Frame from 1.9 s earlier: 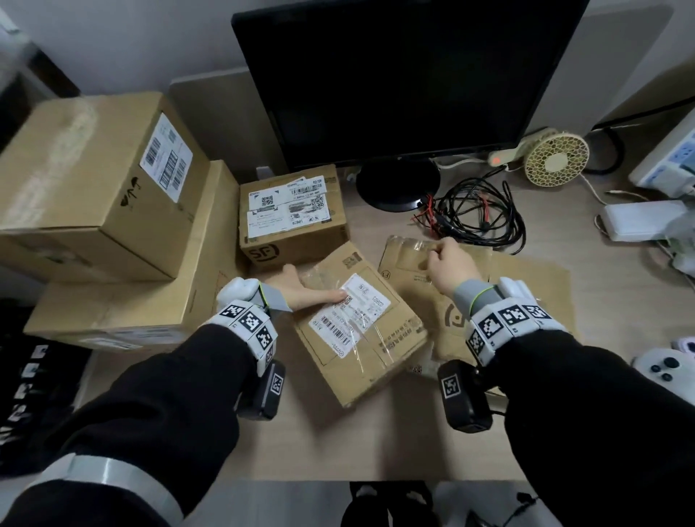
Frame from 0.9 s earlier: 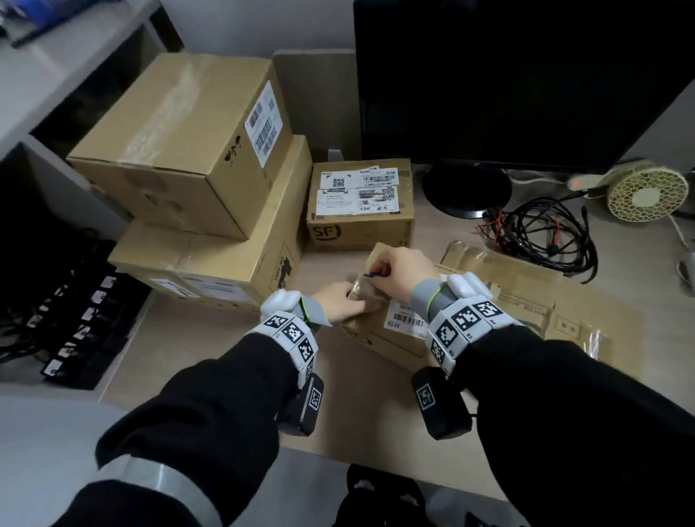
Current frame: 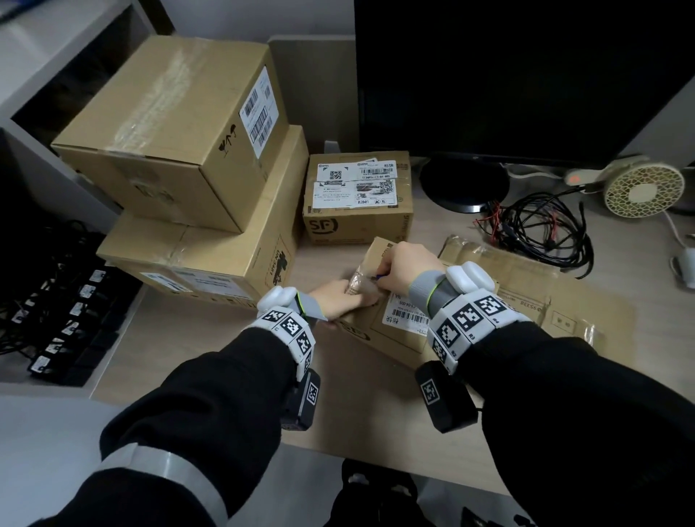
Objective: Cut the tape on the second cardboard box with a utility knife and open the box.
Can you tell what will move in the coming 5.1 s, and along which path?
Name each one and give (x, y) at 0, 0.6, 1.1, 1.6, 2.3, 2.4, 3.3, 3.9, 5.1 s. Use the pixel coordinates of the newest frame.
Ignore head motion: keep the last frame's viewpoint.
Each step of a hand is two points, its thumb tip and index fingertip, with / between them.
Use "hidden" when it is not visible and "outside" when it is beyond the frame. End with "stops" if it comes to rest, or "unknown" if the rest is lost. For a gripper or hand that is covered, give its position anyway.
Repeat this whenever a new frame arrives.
small cardboard box with shipping label: (391, 313) (403, 314) (410, 310) (418, 315) (422, 319) (422, 319) (409, 337) (425, 314) (427, 274)
blue utility knife: (376, 278) (419, 300) (475, 323) (528, 300) (480, 288) (478, 287) (478, 294) hidden hidden
left hand: (378, 296)/(370, 305) (379, 293)/(369, 299) (379, 294)/(368, 301) (394, 310)/(381, 265) (402, 355)/(408, 298) (405, 355)/(407, 297) (370, 356)/(361, 319) (356, 366)/(392, 274) (425, 317)/(374, 268)
right hand: (385, 279)/(379, 277) (428, 298)/(423, 300) (481, 327)/(472, 325) (524, 306)/(519, 319) (469, 301)/(484, 300) (473, 298)/(486, 304) (456, 308)/(478, 294) (510, 259)/(512, 286) (422, 319)/(488, 283)

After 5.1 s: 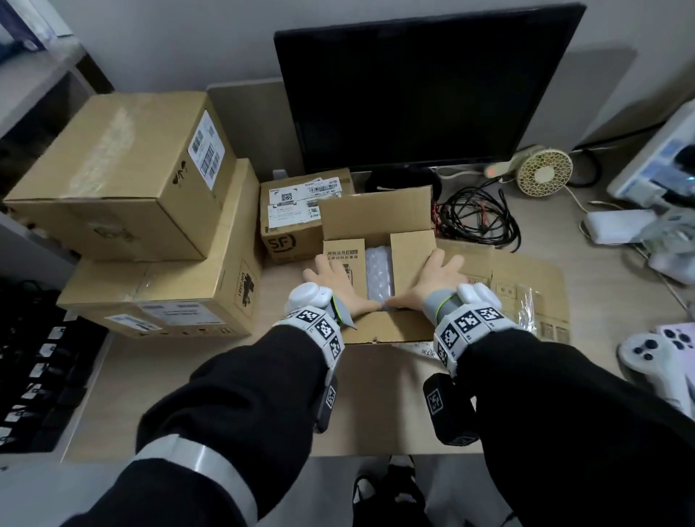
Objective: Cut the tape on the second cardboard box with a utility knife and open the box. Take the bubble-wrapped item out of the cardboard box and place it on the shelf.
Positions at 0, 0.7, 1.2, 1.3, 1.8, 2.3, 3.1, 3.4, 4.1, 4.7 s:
blue utility knife: hidden hidden (496, 209) (464, 200) (429, 288) (432, 292) (438, 283) (446, 245) (540, 215) (595, 203)
bubble-wrapped item: (379, 273) (379, 273) (379, 273) (379, 273) (381, 277) (385, 280) (374, 251) (367, 192) (503, 151) (544, 190)
left hand: (386, 306)/(334, 273) (281, 299)/(285, 271) (304, 246)/(304, 249) (342, 233)/(339, 238) (386, 264)/(337, 260) (396, 273)/(346, 266) (364, 233)/(364, 218) (339, 171)/(336, 159) (485, 150)/(472, 139) (483, 173)/(468, 188)
right hand: (383, 308)/(433, 266) (460, 277)/(477, 297) (459, 217)/(482, 219) (438, 212)/(454, 212) (410, 252)/(421, 253) (404, 267)/(417, 267) (400, 237)/(411, 235) (405, 170)/(447, 184) (523, 138)/(534, 157) (553, 175)/(567, 183)

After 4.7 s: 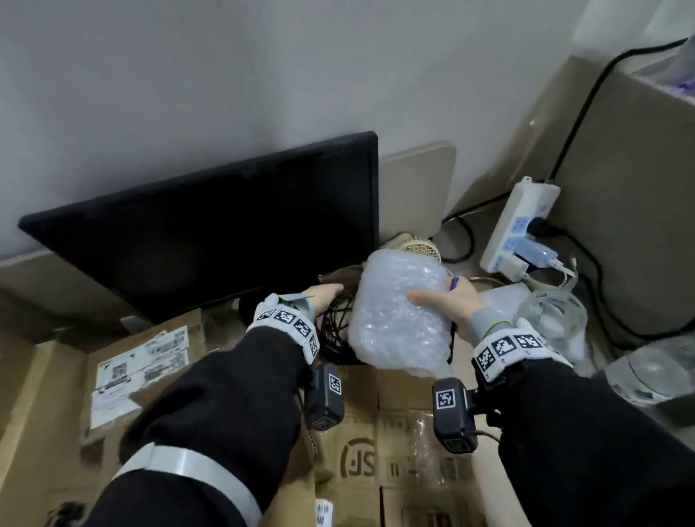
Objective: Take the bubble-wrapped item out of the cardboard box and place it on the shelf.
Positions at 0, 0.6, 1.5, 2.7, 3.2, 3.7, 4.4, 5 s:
blue utility knife: (453, 315) (412, 339) (365, 309) hidden hidden hidden outside (234, 404)
bubble-wrapped item: (400, 311) (368, 332) (273, 305) hidden hidden hidden hidden hidden
bundle of black and red cables: (339, 321) (321, 333) (154, 390) hidden hidden hidden hidden hidden
left hand: (346, 286)/(340, 297) (352, 294)/(326, 314) (263, 277)/(267, 241) unknown
right hand: (402, 297)/(426, 287) (365, 319)/(389, 311) (282, 293)/(319, 259) unknown

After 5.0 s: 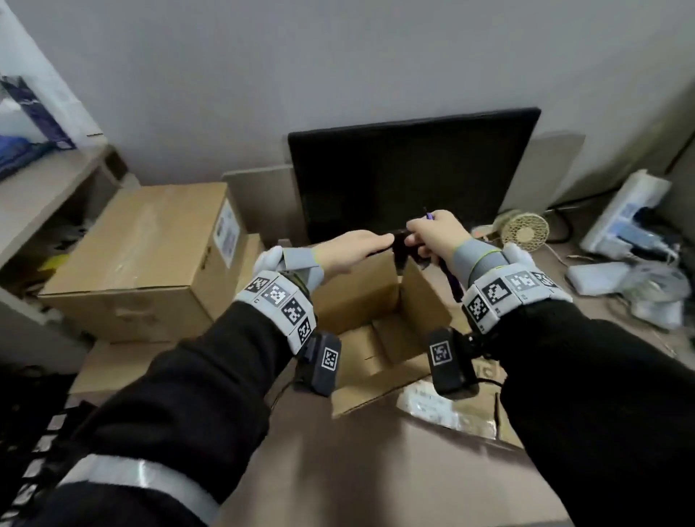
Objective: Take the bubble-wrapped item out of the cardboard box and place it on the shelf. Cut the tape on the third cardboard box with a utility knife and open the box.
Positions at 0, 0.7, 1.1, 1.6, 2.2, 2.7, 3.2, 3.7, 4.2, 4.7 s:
small cardboard box with shipping label: (375, 337) (380, 342) (383, 327) (402, 303) (390, 323) (423, 323) (439, 324) (442, 328) (444, 330) (447, 334)
blue utility knife: (445, 264) (464, 304) (485, 295) (498, 287) (473, 275) (508, 286) (521, 284) (480, 253) (475, 255) (483, 260)
left hand: (394, 235)/(389, 247) (440, 367)/(410, 336) (440, 315)/(431, 312) (371, 238)/(387, 247) (378, 230)/(365, 226) (462, 291)/(446, 252) (488, 282)/(461, 253) (484, 276)/(454, 249) (492, 279)/(458, 253) (492, 288)/(462, 257)
right hand: (409, 227)/(413, 232) (432, 299)/(438, 291) (444, 247)/(449, 267) (452, 222)/(456, 253) (431, 257)/(440, 254) (484, 259)/(469, 257) (489, 262)/(494, 265) (476, 255)/(477, 258) (484, 253)/(479, 254) (497, 261)/(488, 267)

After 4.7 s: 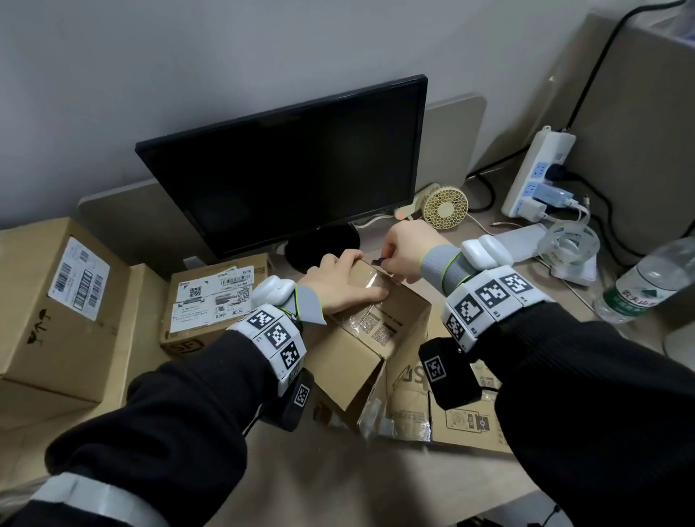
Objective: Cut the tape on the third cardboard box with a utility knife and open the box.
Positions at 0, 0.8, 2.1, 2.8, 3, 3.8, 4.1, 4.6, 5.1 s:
small cardboard box with shipping label: (362, 342) (366, 339) (313, 362) (326, 362) (332, 372) (347, 406) stops
blue utility knife: (379, 262) (398, 274) (393, 303) (398, 296) (388, 302) (368, 327) (370, 329) (380, 332) (378, 333)
left hand: (389, 293)/(364, 257) (397, 290)/(370, 249) (275, 274)/(280, 293) (320, 292)/(312, 260) (334, 281)/(323, 268) (336, 322)/(335, 316) (336, 325)/(337, 322) (338, 325)/(340, 325) (339, 330)/(341, 330)
right hand: (392, 261)/(386, 268) (408, 274)/(403, 270) (381, 294)/(387, 305) (372, 273)/(371, 273) (354, 285)/(355, 287) (353, 324)/(350, 327) (353, 323)/(350, 327) (355, 327)/(354, 328) (356, 328)/(354, 330)

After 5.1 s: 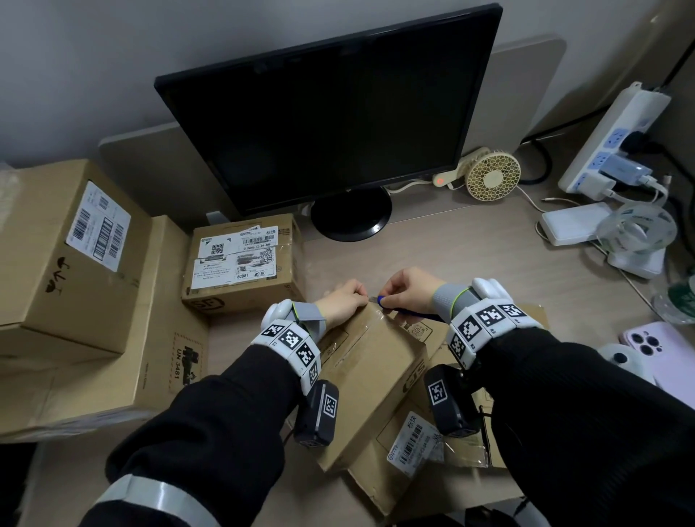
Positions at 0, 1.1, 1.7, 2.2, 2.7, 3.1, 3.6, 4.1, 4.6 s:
small cardboard box with shipping label: (369, 382) (362, 384) (332, 393) (340, 369) (340, 372) (338, 378) (349, 364) (352, 354) (367, 351)
blue utility knife: (407, 311) (442, 313) (320, 315) (296, 355) (291, 367) (296, 370) (333, 342) (361, 317) (392, 287)
left hand: (365, 302)/(367, 303) (359, 303)/(367, 297) (291, 389)/(286, 374) (295, 335)/(297, 337) (295, 342)/(296, 342) (297, 341)/(298, 340) (310, 333)/(304, 332) (314, 333)/(304, 328) (375, 298)/(366, 261)
right hand: (383, 303)/(382, 305) (416, 310)/(413, 308) (322, 324)/(315, 317) (301, 361)/(291, 354) (296, 368)/(285, 364) (301, 368)/(290, 367) (339, 343)/(329, 341) (365, 322)/(358, 315) (396, 295)/(388, 290)

